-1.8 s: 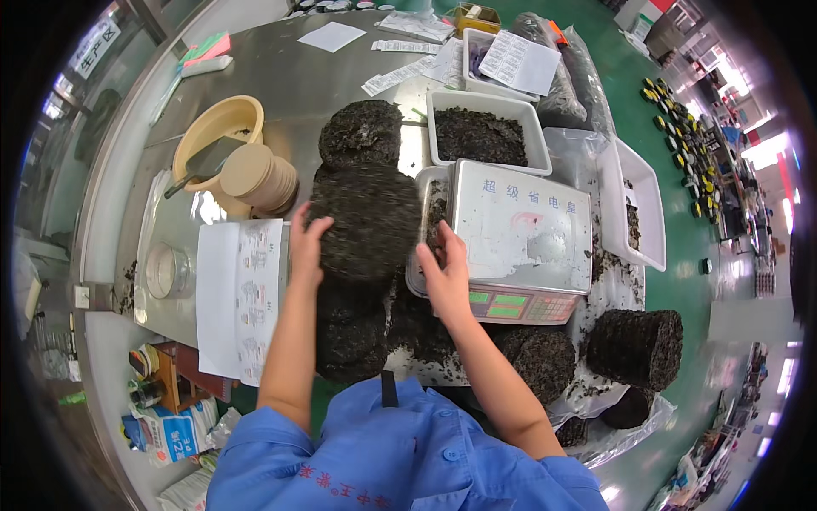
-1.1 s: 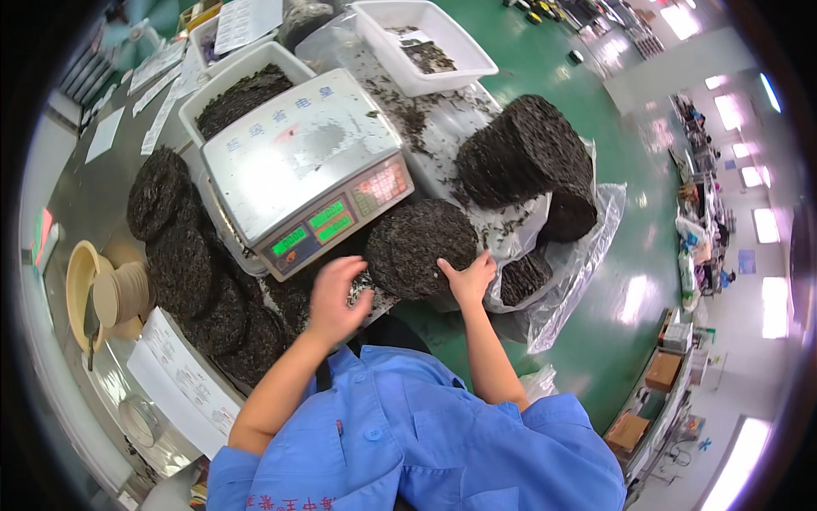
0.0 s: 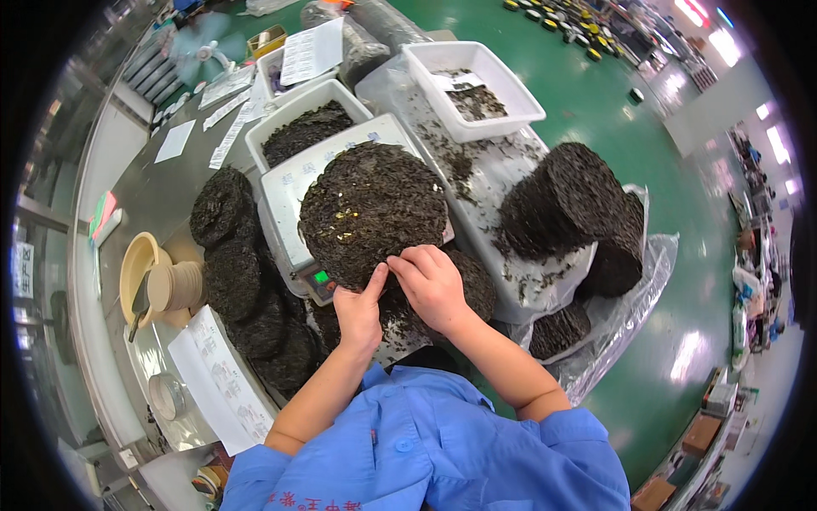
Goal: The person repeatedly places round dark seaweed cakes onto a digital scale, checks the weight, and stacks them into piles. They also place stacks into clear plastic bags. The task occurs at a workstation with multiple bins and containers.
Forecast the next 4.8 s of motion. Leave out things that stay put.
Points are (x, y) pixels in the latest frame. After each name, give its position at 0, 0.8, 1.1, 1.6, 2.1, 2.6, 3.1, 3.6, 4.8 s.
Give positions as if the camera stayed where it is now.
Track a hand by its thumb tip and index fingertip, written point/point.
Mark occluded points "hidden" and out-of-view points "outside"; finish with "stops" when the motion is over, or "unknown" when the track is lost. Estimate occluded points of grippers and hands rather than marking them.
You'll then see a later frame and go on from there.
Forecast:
round dark seaweed cake: (373, 213) (335, 234) (337, 249) (309, 213) hidden hidden hidden hidden hidden
round dark seaweed cake: (467, 286) (467, 286) (452, 298) (462, 292) (319, 227) (286, 223) (286, 223) (286, 223) hidden
round dark seaweed cake: hidden hidden hidden hidden (451, 295) (455, 297) (310, 210) (305, 216) (305, 216)
left hand: (380, 268)/(374, 253) (301, 267)/(305, 244) (298, 274)/(306, 255) (355, 272)/(299, 217) (284, 248)/(261, 231) (422, 346)/(429, 309) (276, 224)/(259, 214) (245, 265)/(251, 263) (249, 318)/(254, 309)
right hand: (398, 272)/(396, 260) (474, 293)/(490, 276) (467, 311)/(503, 288) (496, 301)/(517, 284) (468, 313)/(499, 296) (478, 307)/(500, 295) (484, 294)/(469, 290) (439, 279)/(430, 274) (372, 322)/(368, 298)

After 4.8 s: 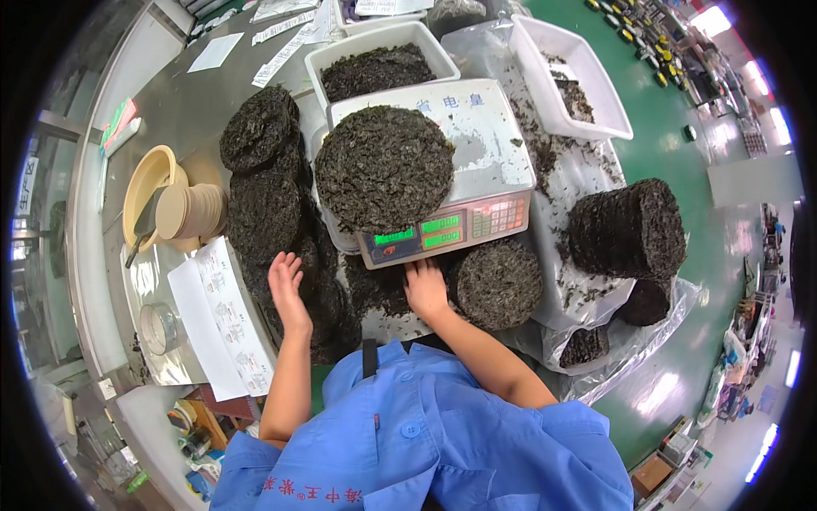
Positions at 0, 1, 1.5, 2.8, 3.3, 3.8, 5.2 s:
round dark seaweed cake: (383, 169) (386, 164) (252, 175) stops
round dark seaweed cake: (498, 284) (498, 284) (498, 284) (508, 264) (358, 187) (281, 221) (346, 231)
round dark seaweed cake: hidden hidden hidden hidden (564, 291) (426, 170) (416, 160)
left hand: (279, 265)/(283, 253) (337, 156)/(315, 153) (214, 180)/(210, 172) (488, 303)/(504, 280) (288, 243)/(304, 213) (202, 293)/(226, 249) (325, 285)/(336, 270)
right hand: (407, 289)/(409, 264) (492, 203)/(512, 187) (533, 268)/(539, 255) (486, 308)/(515, 286) (549, 322)/(595, 301) (452, 186)/(520, 158) (423, 248)/(411, 217)

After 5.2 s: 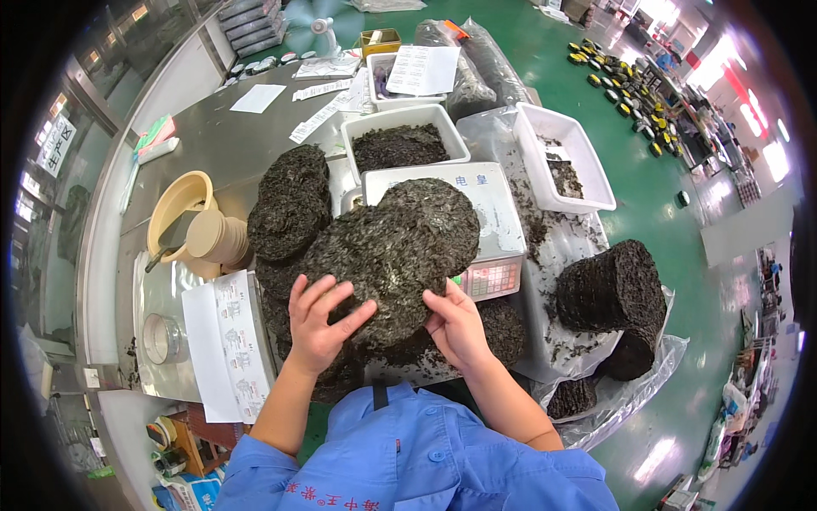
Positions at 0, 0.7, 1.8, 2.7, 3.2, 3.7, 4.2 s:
round dark seaweed cake: (373, 272) (428, 230) (424, 224) (327, 198) (412, 222) stops
round dark seaweed cake: (434, 221) hidden hidden (420, 219) (554, 227) (593, 336) (556, 359)
round dark seaweed cake: (495, 332) (495, 332) (495, 332) (495, 332) (495, 332) (489, 332) (503, 313)
left hand: (351, 312)/(364, 297) (320, 302)/(303, 278) (402, 254)/(364, 223) (306, 236)/(307, 228) (378, 224)/(345, 204) (462, 369)/(487, 337) (458, 308)/(461, 292)
right hand: (434, 288)/(426, 265) (493, 301)/(505, 276) (464, 238)/(483, 220) (425, 263)/(425, 230) (551, 280)/(555, 267) (583, 386)/(592, 373) (540, 399)/(554, 376)

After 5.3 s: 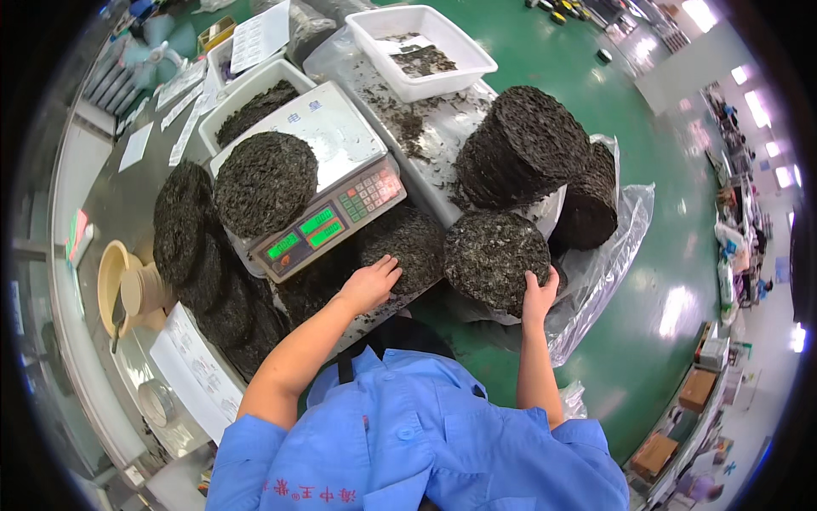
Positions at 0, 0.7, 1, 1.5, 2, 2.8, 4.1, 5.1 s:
round dark seaweed cake: (266, 183) (266, 183) (266, 183) (266, 183) (266, 183) (263, 180) (145, 200) (266, 169)
round dark seaweed cake: (402, 249) (399, 261) (498, 254) hidden hidden hidden hidden hidden
round dark seaweed cake: hidden hidden (402, 247) (494, 251) stops
round dark seaweed cake: hidden hidden hidden (393, 257) (393, 257) (393, 257) (401, 257) (515, 257)
left hand: (386, 294)/(398, 273) (350, 287)/(354, 276) (394, 293)/(398, 273) (334, 278)/(332, 255) (222, 242)/(197, 237) (222, 209)/(206, 208) (153, 269)/(140, 257) (277, 275)/(281, 264)
right hand: (529, 272)/(548, 263) (431, 278)/(441, 258) (527, 268)/(552, 257) (525, 265)/(562, 258) (454, 240)/(481, 214) (315, 195)/(328, 174) (434, 266)/(443, 245) (555, 262)/(573, 251)

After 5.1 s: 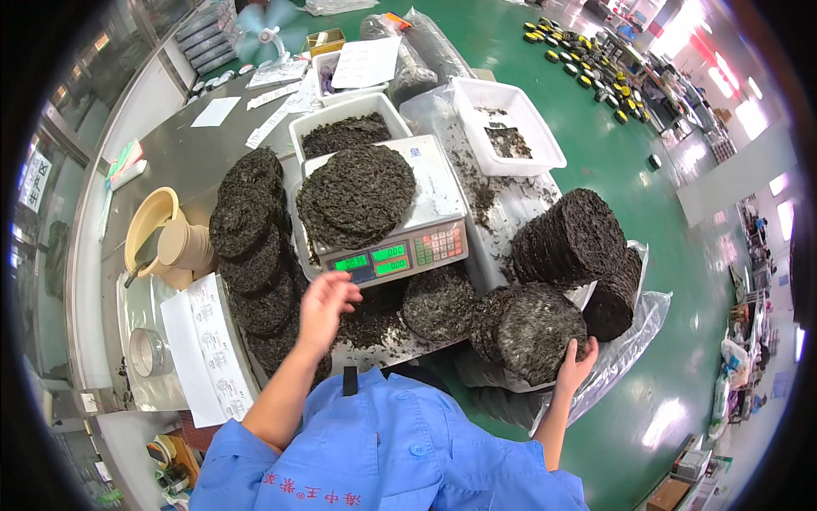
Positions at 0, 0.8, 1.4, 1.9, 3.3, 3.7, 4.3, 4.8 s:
round dark seaweed cake: (364, 190) (360, 181) (344, 190) (349, 192) (348, 209) (337, 259) (293, 292) (232, 162)
left hand: (343, 285)/(347, 278) (321, 221)/(293, 215) (330, 213)/(296, 190) (355, 227)/(324, 186) (336, 260)/(346, 222) (340, 325)/(320, 279) (249, 322)/(239, 307) (215, 167)/(207, 177)
right hand: (574, 343)/(590, 337) (401, 192)/(416, 178) (373, 230)/(365, 215) (361, 216)/(350, 194) (385, 271)/(386, 265) (369, 285)/(373, 257) (336, 270)/(344, 250) (364, 268)/(369, 249)

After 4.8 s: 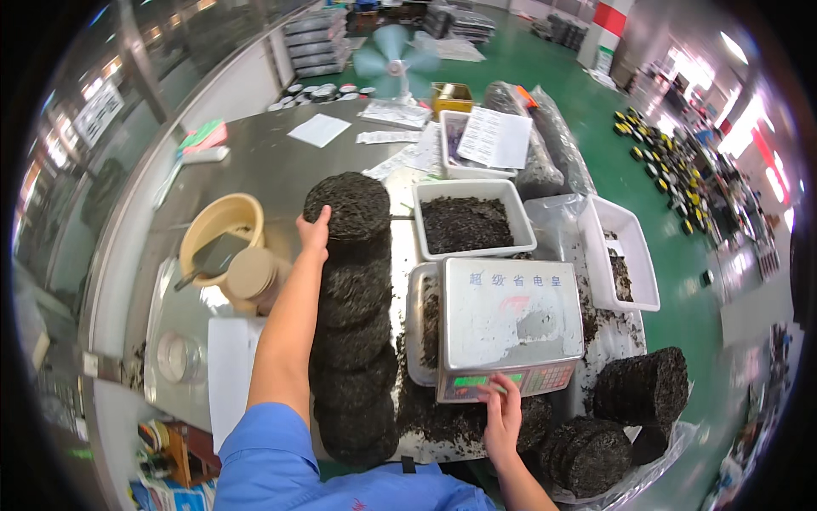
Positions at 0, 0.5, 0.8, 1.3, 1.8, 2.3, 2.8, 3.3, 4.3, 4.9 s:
round dark seaweed cake: (347, 208) (364, 221) stops
round dark seaweed cake: hidden hidden hidden hidden hidden hidden hidden (580, 451) (574, 351) (574, 351)
round dark seaweed cake: (595, 459) (595, 459) (595, 459) (595, 459) (595, 459) (598, 455) (581, 461) (553, 402) (490, 327) (490, 327)
left hand: (327, 207)/(310, 211) (303, 200)/(305, 209) (374, 235)/(362, 224) (351, 288)/(346, 279) (348, 244)/(342, 235) (356, 246)/(351, 240) (540, 489)/(574, 472) (536, 415)/(528, 387) (402, 339)/(384, 327) (525, 399)/(523, 379)
right hand: (492, 396)/(498, 376) (583, 460)/(592, 454) (599, 490)/(608, 485) (562, 429)/(569, 422) (553, 427)/(560, 418) (599, 463)/(611, 459) (605, 477)/(601, 474) (587, 468)/(604, 467) (663, 406)/(667, 413) (672, 413)/(682, 402)

